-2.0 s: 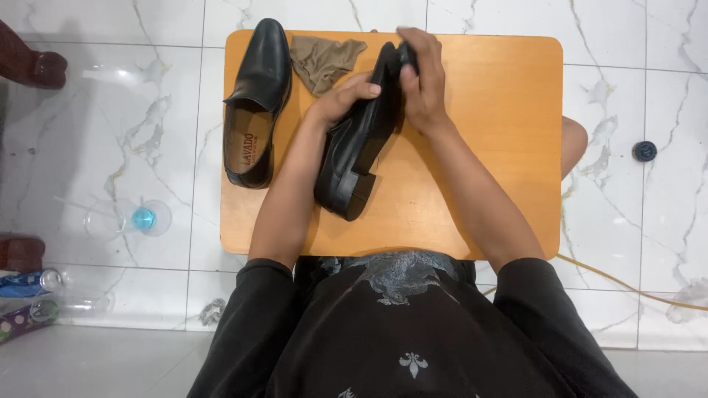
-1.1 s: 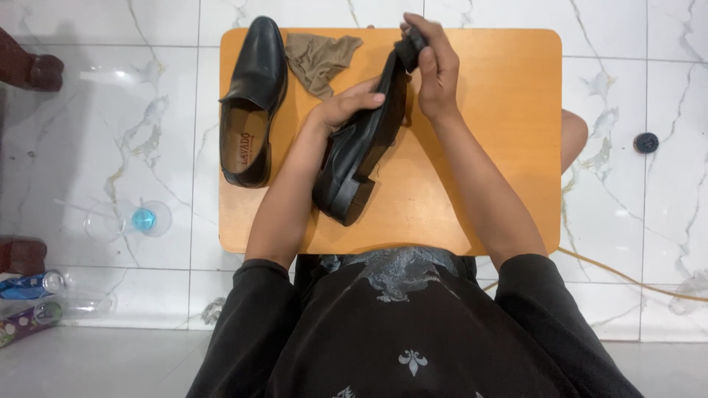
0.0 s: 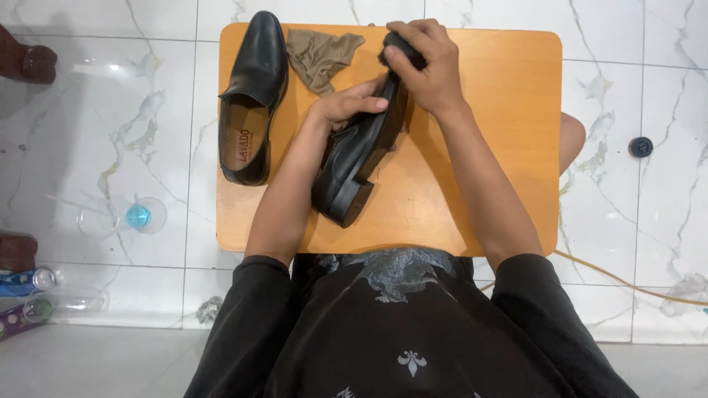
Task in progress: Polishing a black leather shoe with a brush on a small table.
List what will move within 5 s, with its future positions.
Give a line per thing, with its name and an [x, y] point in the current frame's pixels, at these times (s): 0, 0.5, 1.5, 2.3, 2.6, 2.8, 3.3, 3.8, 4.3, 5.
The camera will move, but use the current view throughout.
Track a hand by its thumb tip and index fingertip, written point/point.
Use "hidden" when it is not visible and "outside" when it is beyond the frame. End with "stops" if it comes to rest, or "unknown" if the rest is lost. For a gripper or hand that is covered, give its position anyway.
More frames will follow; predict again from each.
black leather loafer: [357, 139] [358, 145] [364, 141] [367, 134] [363, 141] [372, 132] [365, 141] [363, 152] [370, 150] [384, 136]
black shoe brush: [402, 51] [381, 136] [344, 190] [335, 188] [335, 220] [339, 168] [343, 208] [370, 126] [371, 154] [384, 81]
left hand: [380, 107]/[397, 81] [360, 122]/[394, 89] [374, 122]/[405, 86] [375, 122]/[408, 82] [377, 120]/[409, 82] [379, 122]/[411, 83] [377, 122]/[410, 82] [365, 121]/[397, 77] [384, 93]/[393, 73] [365, 71]/[385, 54]
right hand: [388, 53]/[390, 25] [382, 171]/[358, 140] [345, 217]/[325, 182] [332, 204]/[320, 168] [339, 263]/[308, 235] [321, 201]/[322, 170] [356, 252]/[323, 227] [364, 159]/[356, 114] [375, 191]/[353, 162] [372, 110]/[369, 70]

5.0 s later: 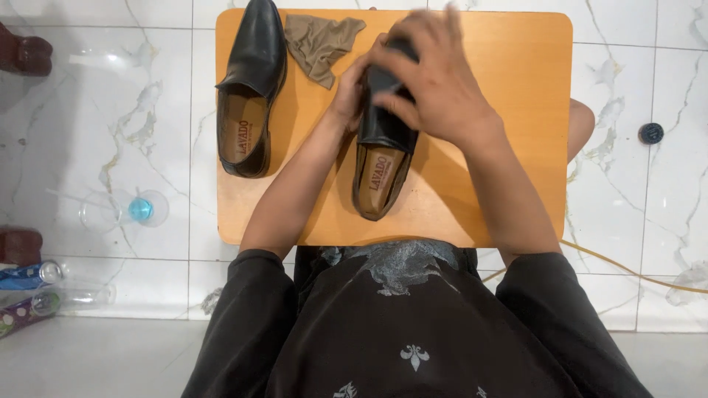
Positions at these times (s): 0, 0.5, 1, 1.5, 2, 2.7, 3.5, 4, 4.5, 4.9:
black leather loafer: [389, 124] [382, 111] [381, 117] [364, 129] [362, 113] [361, 103] [365, 109] [366, 106] [373, 108] [401, 122]
black shoe brush: [391, 66] [369, 123] [396, 47] [362, 116] [367, 104] [360, 118] [370, 98] [374, 103] [401, 67] [429, 42]
left hand: [370, 55]/[391, 36] [362, 50]/[388, 53] [365, 50]/[389, 56] [374, 42]/[396, 44] [373, 46]/[394, 30] [366, 37]/[385, 7] [369, 44]/[383, 13] [375, 41]/[389, 11] [376, 42]/[391, 10] [397, 86]/[408, 22]
right hand: [378, 98]/[375, 55] [365, 160]/[341, 132] [370, 77]/[378, 30] [352, 154]/[337, 122] [355, 141]/[344, 88] [340, 137]/[347, 95] [353, 101]/[375, 70] [353, 110]/[376, 87] [368, 89]/[387, 49] [448, 26]/[429, 27]

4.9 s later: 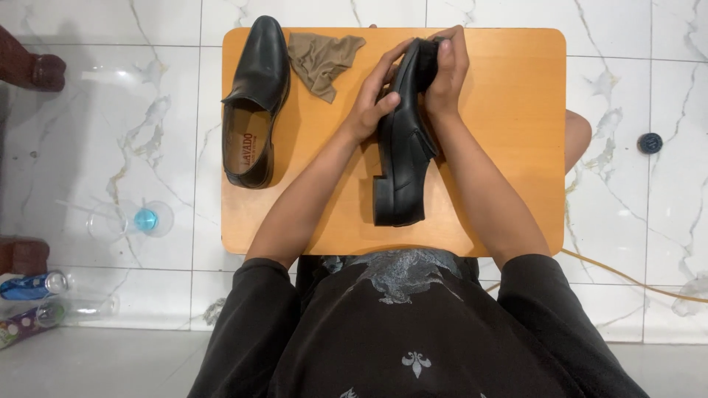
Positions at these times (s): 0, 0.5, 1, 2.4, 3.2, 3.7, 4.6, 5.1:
black leather loafer: [404, 135] [394, 136] [382, 137] [384, 136] [375, 115] [371, 106] [368, 98] [367, 96]
black shoe brush: [429, 61] [427, 52] [412, 42] [426, 48] [408, 51] [410, 53] [402, 71] [404, 63]
left hand: [400, 101]/[410, 43] [390, 101]/[413, 52] [379, 101]/[402, 49] [383, 100]/[400, 49] [356, 68]/[378, 42] [368, 69]/[379, 42] [355, 75]/[357, 31] [352, 71]/[353, 30]
right hand: [447, 47]/[430, 48] [444, 49]/[429, 26] [428, 54]/[416, 15] [436, 59]/[427, 17] [410, 66]/[416, 23] [410, 69]/[420, 23] [409, 72]/[409, 49] [410, 59]/[413, 46]

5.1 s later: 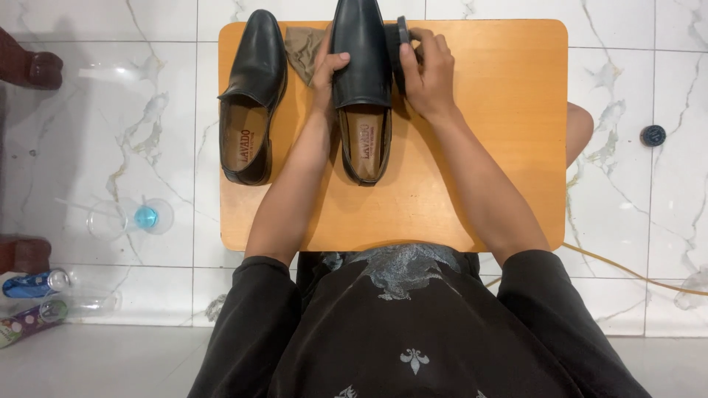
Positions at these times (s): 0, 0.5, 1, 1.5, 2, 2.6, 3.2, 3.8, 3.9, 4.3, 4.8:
black leather loafer: [362, 86] [366, 92] [368, 110] [375, 113] stops
black shoe brush: [398, 51] [400, 44] [411, 42] [412, 45] [417, 41] [409, 45] [411, 41] [410, 40] [415, 41] stops
left hand: [345, 61]/[344, 17] [350, 65]/[353, 21] [357, 75]/[366, 38] [375, 68]/[382, 53] [371, 63]/[382, 43] [372, 67]/[381, 51] [371, 62]/[379, 44] [373, 64]/[380, 48] [372, 64]/[379, 48] [378, 68]/[385, 51] [374, 67]/[385, 50]
right hand: [404, 47]/[407, 32] [403, 44]/[409, 23] [418, 47]/[419, 17] [408, 54]/[415, 20] [422, 45]/[427, 15] [410, 55]/[414, 21] [419, 39]/[420, 19] [412, 42]/[417, 16] [411, 50]/[418, 15] [422, 35]/[421, 8] [429, 39]/[426, 12]

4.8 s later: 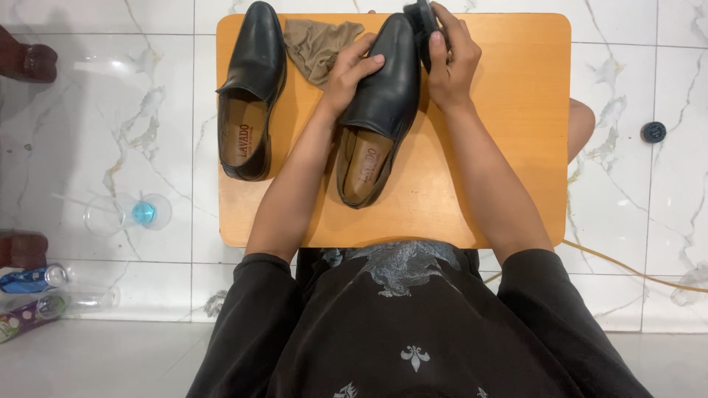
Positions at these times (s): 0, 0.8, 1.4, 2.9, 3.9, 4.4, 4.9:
black leather loafer: [378, 108] [376, 85] [377, 83] [396, 80] [387, 77] [389, 69] [386, 63]
black shoe brush: [423, 30] [408, 61] [405, 38] [422, 28] [413, 32] stops
left hand: [378, 61]/[389, 44] [354, 40]/[358, 22] [351, 36]/[353, 16] [379, 49]/[373, 2] [364, 35]/[381, 20] [367, 28]/[384, 10] [356, 13]/outside
right hand: [435, 34]/[433, 5] [401, 68]/[402, 38] [410, 47]/[414, 27] [436, 32]/[430, 13] [425, 43]/[424, 22] [428, 37]/[425, 16] [419, 26]/[417, 7]

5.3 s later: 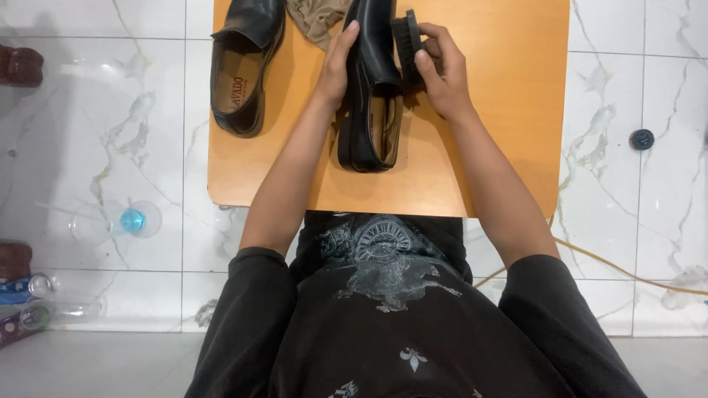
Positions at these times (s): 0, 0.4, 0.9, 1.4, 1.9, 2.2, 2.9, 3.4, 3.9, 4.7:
black leather loafer: [370, 80] [370, 81] [374, 80] [366, 90] [365, 92] [368, 90] [378, 89] [380, 87] [382, 88] [384, 91]
black shoe brush: [407, 46] [395, 42] [399, 36] [399, 40] [394, 48] [397, 56] [412, 64] [405, 55] [406, 52] [407, 41]
left hand: [351, 29]/[374, 19] [345, 38]/[356, 15] [357, 35]/[367, 11] [361, 48]/[370, 10] [360, 45]/[369, 10] [358, 45]/[366, 12] [368, 53]/[367, 12] [368, 51]/[369, 9] [376, 50]/[373, 9] [380, 52]/[376, 15]
right hand: [418, 52]/[414, 29] [407, 54]/[397, 26] [405, 44]/[401, 19] [395, 60]/[410, 21] [401, 75]/[404, 27] [404, 82]/[402, 31] [430, 77]/[408, 38] [416, 67]/[405, 31] [418, 55]/[408, 30] [414, 49]/[420, 25]

